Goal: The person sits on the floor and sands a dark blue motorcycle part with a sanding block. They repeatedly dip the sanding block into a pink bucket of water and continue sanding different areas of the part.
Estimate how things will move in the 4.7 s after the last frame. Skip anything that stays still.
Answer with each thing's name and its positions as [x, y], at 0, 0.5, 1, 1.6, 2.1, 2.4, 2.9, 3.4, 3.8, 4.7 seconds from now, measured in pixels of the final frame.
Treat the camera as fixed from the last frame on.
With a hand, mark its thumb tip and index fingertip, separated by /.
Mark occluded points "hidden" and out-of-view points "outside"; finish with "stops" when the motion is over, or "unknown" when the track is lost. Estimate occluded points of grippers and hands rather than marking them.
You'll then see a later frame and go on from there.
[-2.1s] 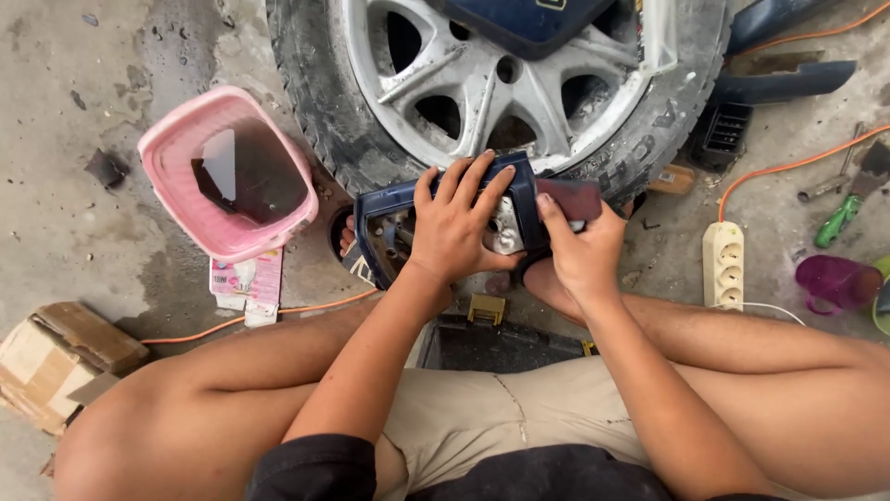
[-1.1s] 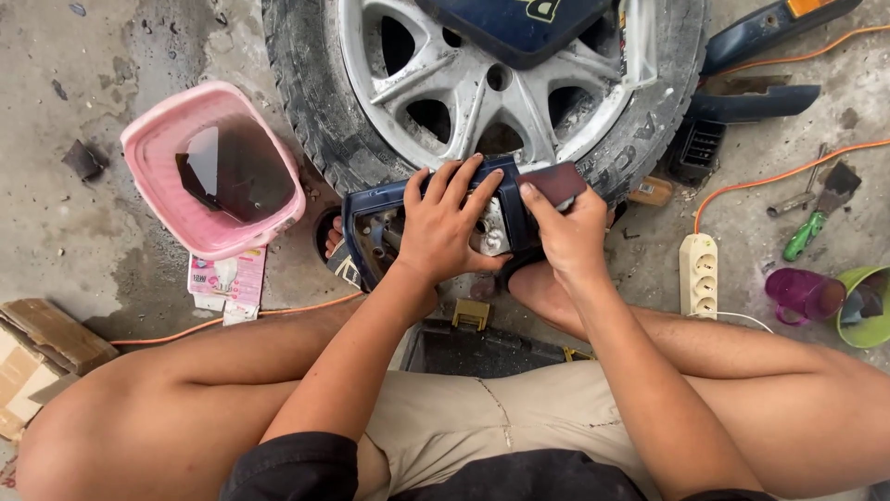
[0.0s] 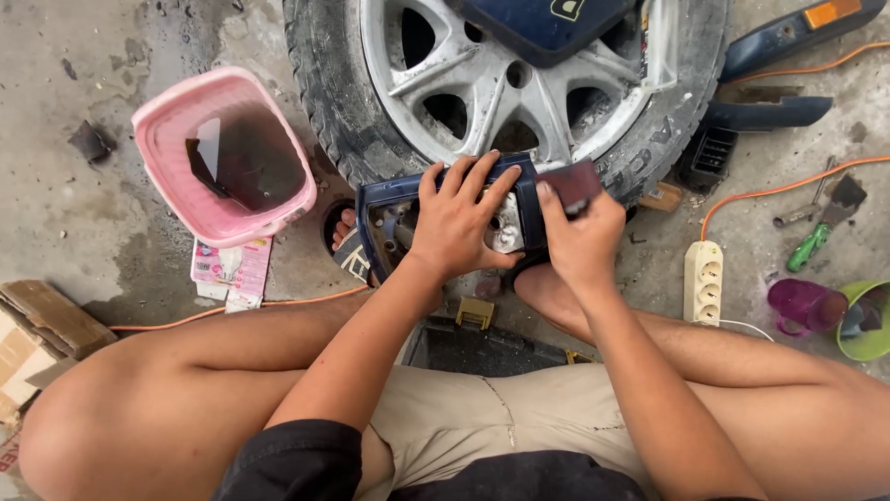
dark blue motorcycle housing: [445, 220] [443, 223] [448, 226] [452, 224] [457, 202] [410, 189] [314, 235] [265, 232] [307, 242] [391, 233]
maroon sanding pad: [570, 185] [569, 207] [572, 174] [577, 209] [563, 155] [527, 158] [381, 184] [340, 150] [388, 138] [475, 168]
left hand: [510, 255]/[514, 166] [510, 262]/[520, 173] [511, 263]/[523, 178] [517, 265]/[521, 170] [488, 167]/[462, 105] [265, 129]/[272, 137] [268, 127]/[289, 138] [275, 171]/[240, 120] [277, 132]/[303, 140] [420, 162]/[405, 143]
right hand: [535, 184]/[544, 193] [539, 203]/[551, 217] [550, 177]/[554, 185] [542, 213]/[554, 203] [533, 165]/[543, 150] [485, 167]/[497, 162] [356, 196]/[373, 205] [302, 171]/[333, 181] [357, 171]/[370, 160] [456, 178]/[489, 134]

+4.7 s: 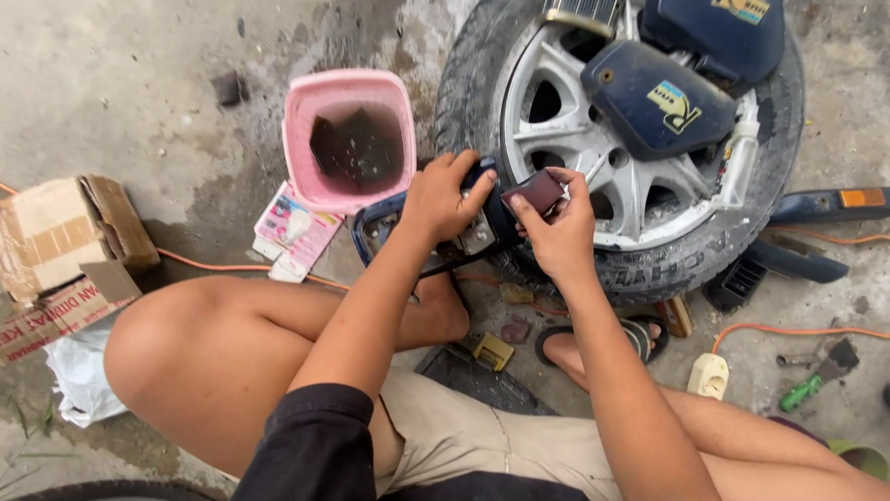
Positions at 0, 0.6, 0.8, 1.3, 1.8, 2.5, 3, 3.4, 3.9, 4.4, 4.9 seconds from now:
dark blue motorcycle housing: [438, 227] [434, 222] [437, 223] [439, 221] [437, 223] [445, 214] [595, 283] [597, 300] [461, 220] [457, 225] [460, 228]
maroon sanding pad: [534, 192] [535, 188] [523, 160] [530, 158] [532, 177] [595, 157] [751, 340] [808, 402] [567, 234] [564, 254] [557, 215]
left hand: [491, 173]/[476, 159] [489, 171]/[479, 162] [493, 173]/[481, 163] [493, 171]/[482, 162] [492, 173]/[480, 166] [496, 176]/[487, 158] [650, 259]/[670, 216] [665, 302]/[692, 240] [533, 194]/[519, 187] [529, 203]/[511, 188] [529, 199]/[512, 197]
right hand: [517, 194]/[552, 170] [506, 187]/[548, 157] [499, 169]/[526, 125] [504, 168]/[530, 144] [506, 180]/[534, 158] [562, 160]/[604, 122] [723, 358]/[735, 312] [764, 410]/[757, 369] [538, 238]/[551, 228] [555, 257]/[561, 248] [539, 208]/[544, 212]

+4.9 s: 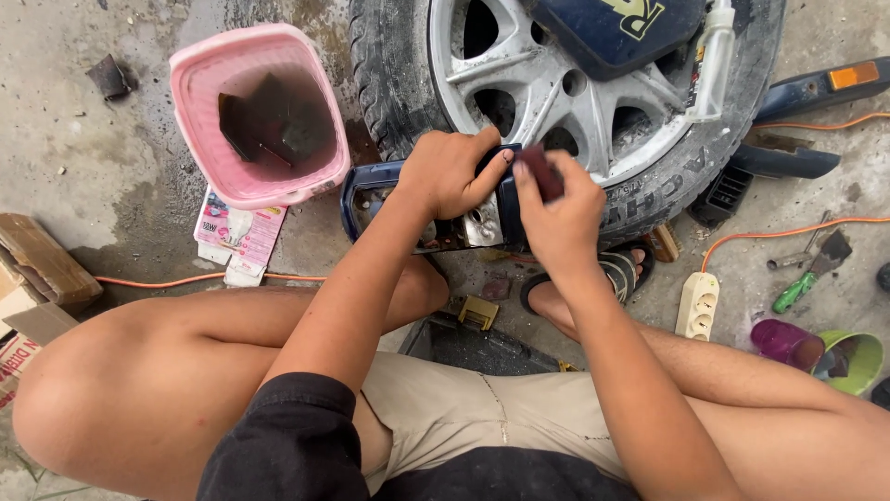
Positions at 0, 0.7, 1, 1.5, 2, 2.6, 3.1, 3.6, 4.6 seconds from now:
maroon sanding pad: [540, 171] [532, 159] [539, 165] [542, 202] [538, 209] [531, 166] [545, 208] [533, 167] [537, 169]
right hand: [518, 168]/[524, 170] [518, 155]/[523, 159] [521, 151]/[521, 167] [525, 176]/[521, 191] [521, 183]/[516, 192] [518, 158]/[516, 164] [519, 187]/[521, 196] [520, 154]/[516, 166] [523, 152]/[517, 169]

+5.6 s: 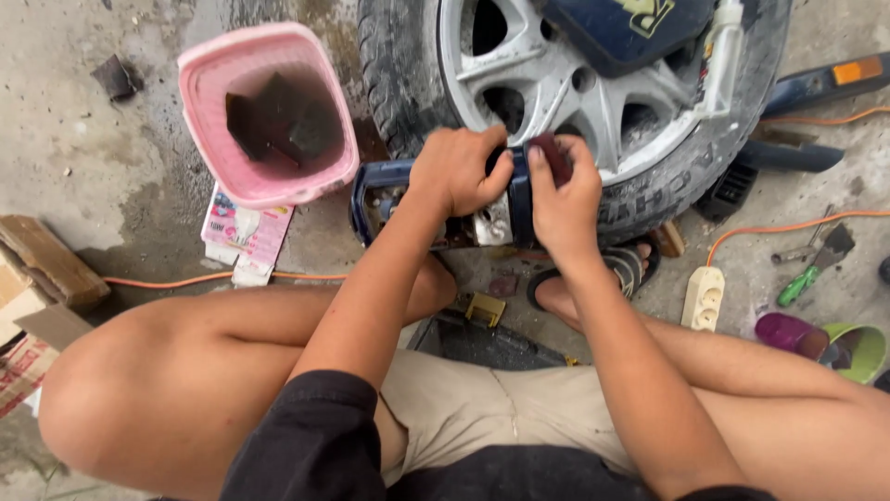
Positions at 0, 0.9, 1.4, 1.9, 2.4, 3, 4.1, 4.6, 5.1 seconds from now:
maroon sanding pad: [551, 159] [554, 200] [549, 157] [556, 208] [550, 161] [555, 191] [546, 151] [549, 182] [545, 156]
right hand: [531, 150]/[542, 149] [535, 182]/[537, 184] [535, 148]/[542, 150] [538, 187]/[539, 194] [534, 152]/[540, 157] [536, 175]/[539, 181] [529, 145]/[538, 154] [533, 170]/[541, 182] [529, 147]/[539, 160]

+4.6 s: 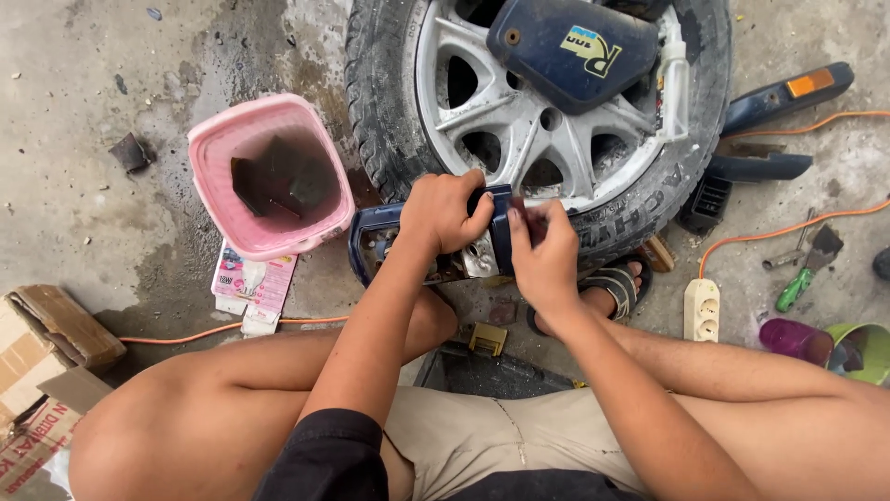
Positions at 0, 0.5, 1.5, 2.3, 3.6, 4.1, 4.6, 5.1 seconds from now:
dark blue motorcycle housing: [434, 239] [438, 243] [438, 241] [436, 233] [429, 456] outside outside [430, 324]
maroon sanding pad: [528, 218] [523, 196] [525, 202] [540, 154] [697, 443] outside outside [608, 389]
left hand: [488, 198]/[475, 190] [486, 200]/[472, 193] [487, 200]/[473, 192] [491, 190]/[476, 183] [525, 460]/[526, 401] outside outside [545, 313]/[516, 263]
right hand: [512, 209]/[522, 218] [508, 190]/[518, 199] [513, 188]/[520, 205] [529, 144]/[533, 159] [701, 468]/[720, 500] outside outside [619, 386]/[595, 420]

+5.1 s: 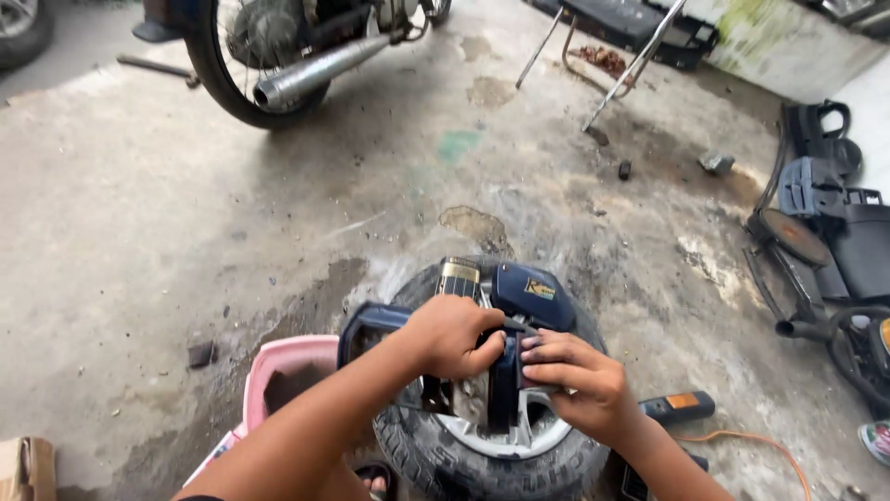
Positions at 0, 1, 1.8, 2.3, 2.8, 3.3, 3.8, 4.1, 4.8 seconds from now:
dark blue motorcycle housing: [434, 365] [437, 351] [437, 367] [437, 365] [435, 362] [434, 359] [433, 346] [447, 333] [460, 324]
maroon sanding pad: [528, 359] [545, 358] [538, 375] [546, 358] [547, 360] [543, 368] [540, 367] [556, 325] [565, 298]
left hand: [498, 342]/[485, 336] [508, 331]/[497, 329] [500, 336]/[481, 338] [504, 336]/[492, 338] [502, 337]/[494, 338] [499, 340]/[480, 336] [511, 336]/[500, 327] [507, 306]/[490, 300] [520, 290]/[500, 291]
right hand: [538, 369]/[524, 376] [543, 363]/[531, 369] [536, 393]/[526, 384] [542, 369]/[531, 369] [533, 374]/[536, 373] [542, 397]/[529, 395] [547, 388]/[527, 382] [567, 328]/[560, 315] [542, 301]/[550, 303]

